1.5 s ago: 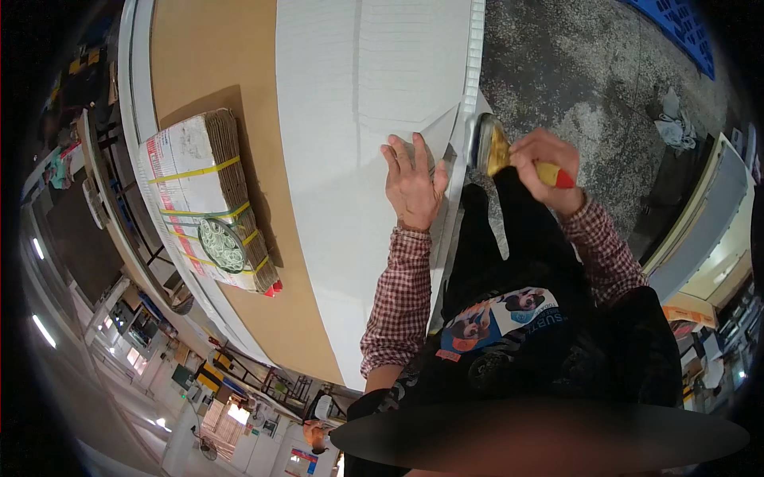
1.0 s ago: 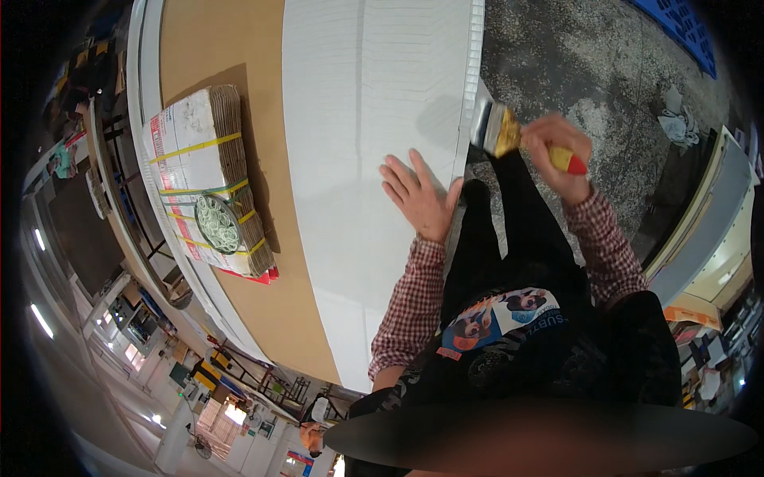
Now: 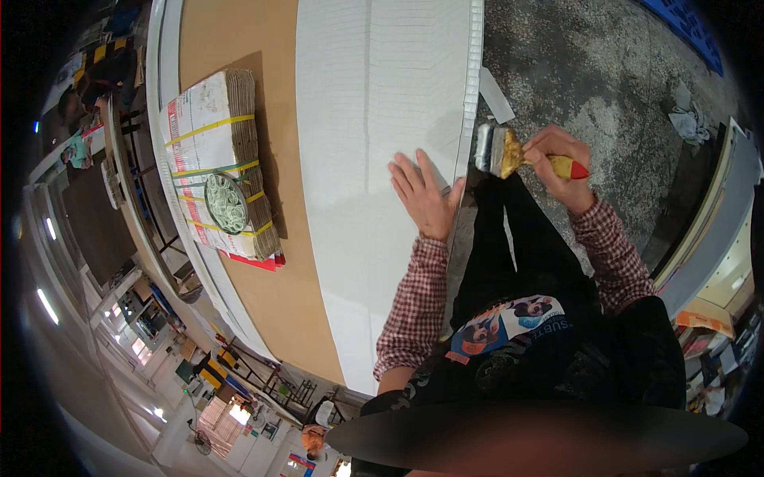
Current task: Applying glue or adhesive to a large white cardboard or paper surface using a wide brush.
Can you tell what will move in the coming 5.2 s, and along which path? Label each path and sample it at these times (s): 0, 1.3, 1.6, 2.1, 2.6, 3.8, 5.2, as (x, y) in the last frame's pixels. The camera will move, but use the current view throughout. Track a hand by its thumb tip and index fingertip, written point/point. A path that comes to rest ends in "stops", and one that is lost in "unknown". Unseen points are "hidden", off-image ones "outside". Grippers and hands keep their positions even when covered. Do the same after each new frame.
wide glue brush with red-tipped handle: (523, 156) (489, 181) (498, 222) (521, 152) (506, 184) (481, 237) (471, 305)
fanned row of white cardboard blanks: (388, 125) (386, 162) (383, 168) (386, 161) (384, 170) (380, 201) (382, 240)
left hand: (459, 175)/(424, 150) (442, 175)/(428, 152) (455, 185)/(423, 160) (441, 200)/(423, 175) (432, 198)/(424, 176) (433, 227)/(418, 209) (437, 295)/(403, 280)
right hand: (530, 149)/(536, 154) (494, 177)/(471, 137) (503, 227)/(483, 194) (536, 145)/(536, 148) (512, 180)/(515, 182) (486, 234)/(489, 235) (476, 305)/(478, 306)

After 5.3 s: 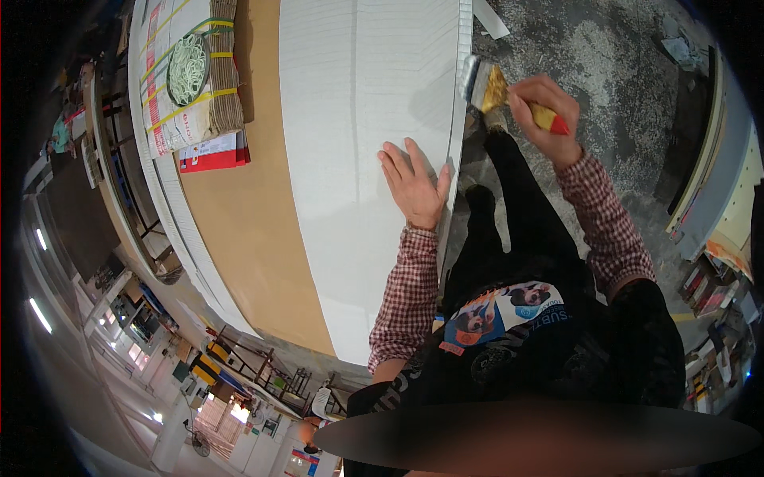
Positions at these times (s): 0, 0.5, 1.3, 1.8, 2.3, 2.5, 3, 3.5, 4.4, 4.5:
wide glue brush with red-tipped handle: (510, 98) (502, 132) (482, 222) (486, 243) (527, 216) (506, 253) (497, 241) (486, 250) (475, 290) (477, 283)
fanned row of white cardboard blanks: (372, 83) (373, 103) (372, 137) (372, 143) (372, 161) (377, 170) (375, 176) (376, 182) (377, 188) (376, 191)
left hand: (445, 164)/(404, 142) (426, 158)/(411, 137) (426, 202)/(408, 183) (442, 217)/(405, 199) (434, 234)/(407, 217) (433, 232)/(410, 215) (426, 233)/(410, 216) (425, 233)/(409, 216) (423, 259)/(409, 244) (423, 260)/(410, 245)
right hand: (515, 99)/(516, 98) (506, 136)/(510, 136) (483, 223)/(487, 221) (487, 243)/(493, 239) (555, 236)/(554, 229) (524, 255)/(522, 250) (511, 243)/(503, 239) (493, 254)/(490, 251) (482, 289)/(480, 287) (486, 286)/(484, 284)

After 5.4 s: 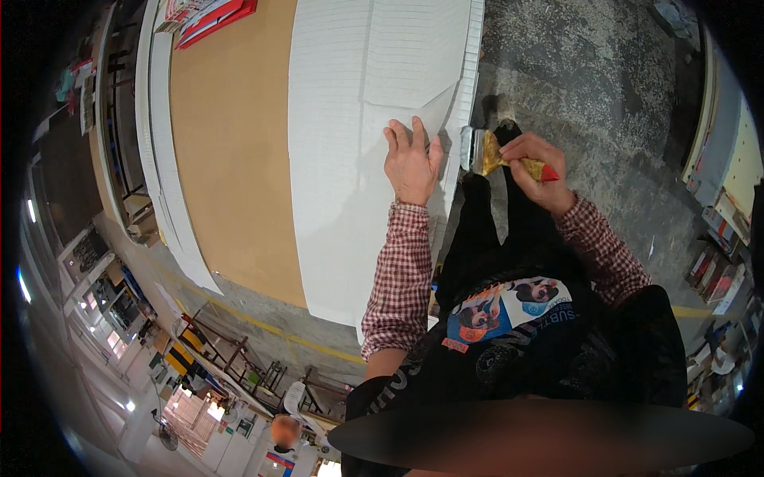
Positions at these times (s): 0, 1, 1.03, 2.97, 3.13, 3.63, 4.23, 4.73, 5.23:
wide glue brush with red-tipped handle: (504, 159) (627, 8) outside hidden hidden hidden hidden outside (415, 35)
fanned row of white cardboard blanks: (384, 42) outside stops
left hand: (437, 140)/(416, 119) (393, 112)/(371, 102) (387, 101)/(364, 93) outside outside outside (564, 62)/(555, 81) (471, 187)/(448, 211) (432, 186)/(393, 171)
right hand: (514, 157)/(511, 152) (659, 28)/(644, 21) (661, 16)/(645, 8) unknown

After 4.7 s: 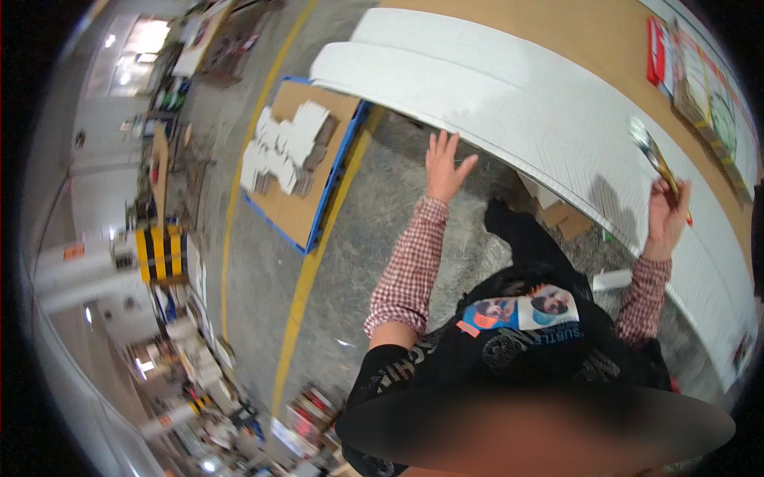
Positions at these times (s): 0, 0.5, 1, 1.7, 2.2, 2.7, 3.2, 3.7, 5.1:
wide glue brush with red-tipped handle: (660, 167) (590, 159) (475, 187) (472, 173) (468, 173) (460, 167) (445, 152) (432, 148) (352, 114)
fanned row of white cardboard blanks: (573, 137) (573, 137) (573, 137) (537, 115) (536, 115) (526, 110) (510, 99) (488, 84) (442, 70)
left hand: (471, 158)/(455, 136) (474, 132)/(493, 109) (453, 134)/(479, 117) (456, 126)/(479, 120) (458, 126)/(481, 121) (432, 124)/(456, 107) (438, 114)/(458, 108) (400, 110)/(425, 89) (380, 94)/(397, 87)
right hand: (690, 189)/(680, 184) (626, 190)/(607, 170) (482, 205)/(478, 200) (484, 185)/(477, 182) (478, 183)/(472, 180) (460, 170)/(456, 171) (441, 153)/(438, 154) (428, 150)/(429, 151) (355, 116)/(354, 117)

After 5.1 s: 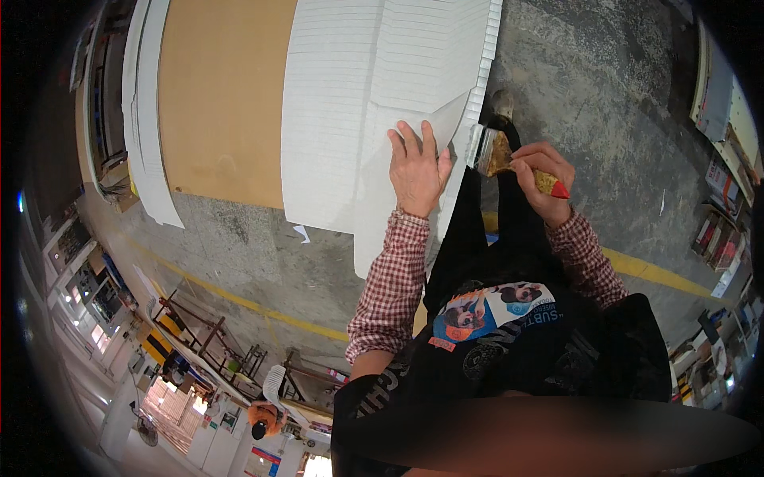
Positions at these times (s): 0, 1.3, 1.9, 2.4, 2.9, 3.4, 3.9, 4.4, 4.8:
wide glue brush with red-tipped handle: (514, 163) (497, 176) (482, 212) (483, 259) (558, 260) (382, 338) (449, 306) (446, 253) (447, 252)
blue pallet loaded with white cardboard cutouts: (441, 276) (441, 276) (441, 276) (441, 276) (441, 276) (441, 276) (441, 276) (479, 251) (468, 267)
fanned row of white cardboard blanks: (392, 42) (383, 106) (382, 180) stops
left hand: (443, 150)/(426, 124) (427, 189)/(411, 167) (429, 236)/(403, 211) (426, 232)/(404, 210) (440, 310)/(438, 305) (492, 290)/(496, 281) (505, 256)/(506, 238) (496, 237)/(482, 232) (486, 239)/(476, 232)
right hand: (519, 155)/(520, 157) (495, 187)/(500, 183) (482, 218)/(488, 215) (494, 266)/(494, 263) (600, 271)/(580, 265) (390, 359)/(383, 348) (431, 308)/(436, 307) (428, 252)/(437, 258) (427, 250)/(435, 253)

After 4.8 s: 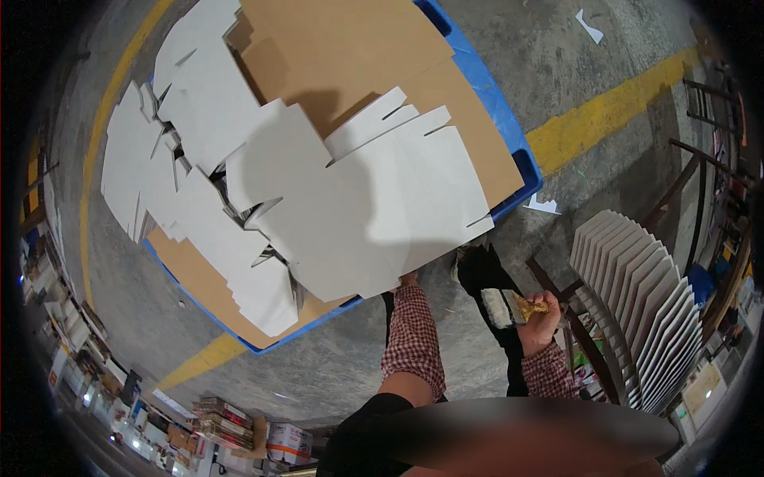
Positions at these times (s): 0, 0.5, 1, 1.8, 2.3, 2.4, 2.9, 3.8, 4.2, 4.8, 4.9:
wide glue brush with red-tipped handle: (521, 308) (524, 303) (507, 300) (553, 458) (569, 451) (577, 448) (593, 441) (602, 429) (606, 432) (612, 431) (614, 433)
blue pallet loaded with white cardboard cutouts: (322, 179) (315, 187) (505, 331) stops
fanned row of white cardboard blanks: (645, 310) (645, 310) (645, 310) (626, 378) (616, 351) (628, 349) hidden hidden (628, 346) (631, 352) (632, 353)
left hand: (378, 251)/(389, 233) (390, 204)/(399, 188) (445, 235)/(449, 218) (639, 250)/(621, 246) (639, 246)/(613, 235) (666, 237)/(638, 233) unknown
right hand: (551, 293)/(544, 303) (555, 283)/(547, 296) (543, 289)/(530, 298) (566, 451)/(560, 455) (565, 464)/(568, 461) (568, 467)/(572, 461) (586, 452)/(587, 448) (600, 434)/(597, 433) (605, 436)/(602, 435) (610, 436)/(607, 435) (610, 438)/(607, 438)

